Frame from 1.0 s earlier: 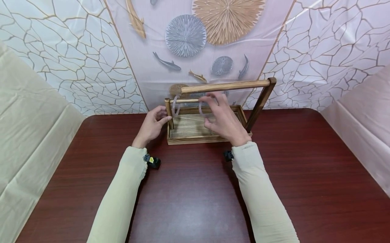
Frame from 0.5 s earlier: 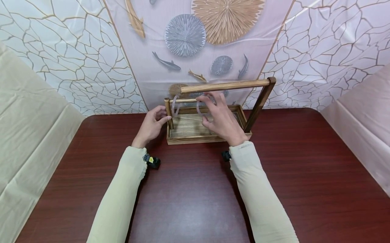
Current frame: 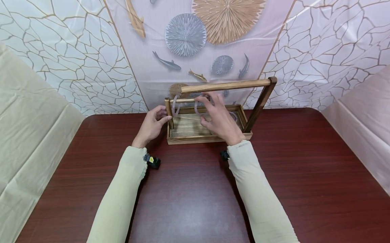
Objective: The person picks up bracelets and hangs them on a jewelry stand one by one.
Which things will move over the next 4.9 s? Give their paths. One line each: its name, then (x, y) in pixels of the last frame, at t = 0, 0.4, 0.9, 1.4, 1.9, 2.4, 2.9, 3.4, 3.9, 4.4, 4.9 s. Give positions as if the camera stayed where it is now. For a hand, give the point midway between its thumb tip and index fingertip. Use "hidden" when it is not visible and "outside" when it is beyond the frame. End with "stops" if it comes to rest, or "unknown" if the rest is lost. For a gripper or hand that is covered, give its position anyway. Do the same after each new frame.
translucent pale pink bangle: (202, 106) (200, 106) (197, 106) (194, 106) (191, 106) (190, 106) (187, 105) (187, 106) (190, 105) stops
right hand: (202, 109) (200, 109) (196, 109) (193, 109) (192, 110) (191, 110) (192, 109) (194, 108) (197, 108) (203, 108) (209, 108)

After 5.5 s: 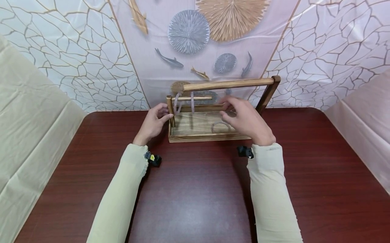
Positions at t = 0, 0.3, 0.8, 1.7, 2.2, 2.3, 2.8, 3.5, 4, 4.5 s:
left hand: (177, 112) (177, 112) (177, 112) (177, 112) (174, 112) (174, 113) (173, 120) (186, 130) (201, 128) (214, 126)
right hand: (223, 109) (228, 111) (238, 111) (253, 117) (261, 116) (263, 116) (264, 117) (260, 111) stops

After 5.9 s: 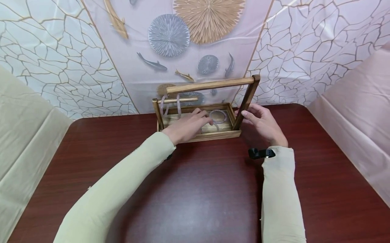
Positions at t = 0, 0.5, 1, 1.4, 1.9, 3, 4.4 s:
left hand: (211, 126) (214, 127) (215, 129) (216, 129) (217, 129) (214, 129) (219, 122)

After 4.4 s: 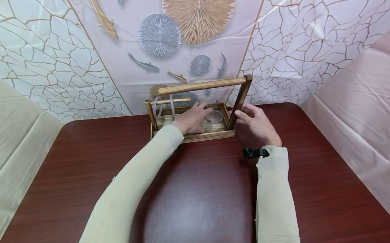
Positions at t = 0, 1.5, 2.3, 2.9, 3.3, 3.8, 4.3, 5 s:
translucent pale pink bangle: (207, 122) (207, 121) (207, 122) (204, 119) (201, 118) (199, 118) (195, 118) (192, 116)
left hand: (213, 122) (215, 122) (214, 123) (212, 120) (209, 119) (208, 119) (204, 118) (201, 116)

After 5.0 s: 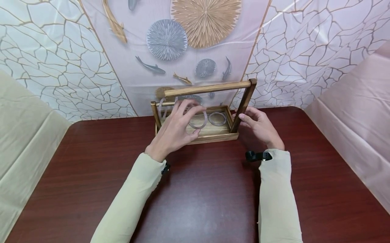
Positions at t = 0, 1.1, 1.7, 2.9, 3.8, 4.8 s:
translucent pale pink bangle: (197, 118) (189, 116) (186, 116) (180, 117) (175, 114) (171, 110)
left hand: (206, 119) (197, 117) (194, 117) (188, 118) (184, 114) (178, 111)

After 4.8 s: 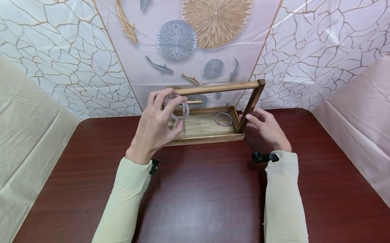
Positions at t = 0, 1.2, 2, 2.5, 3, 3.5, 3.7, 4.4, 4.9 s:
translucent pale pink bangle: (179, 109) (182, 103) (188, 101) (191, 101) (194, 100) (198, 100) (199, 100) (203, 99) (207, 98)
left hand: (186, 110) (190, 103) (196, 101) (199, 101) (202, 101) (206, 101) (206, 101) (210, 100) (214, 101)

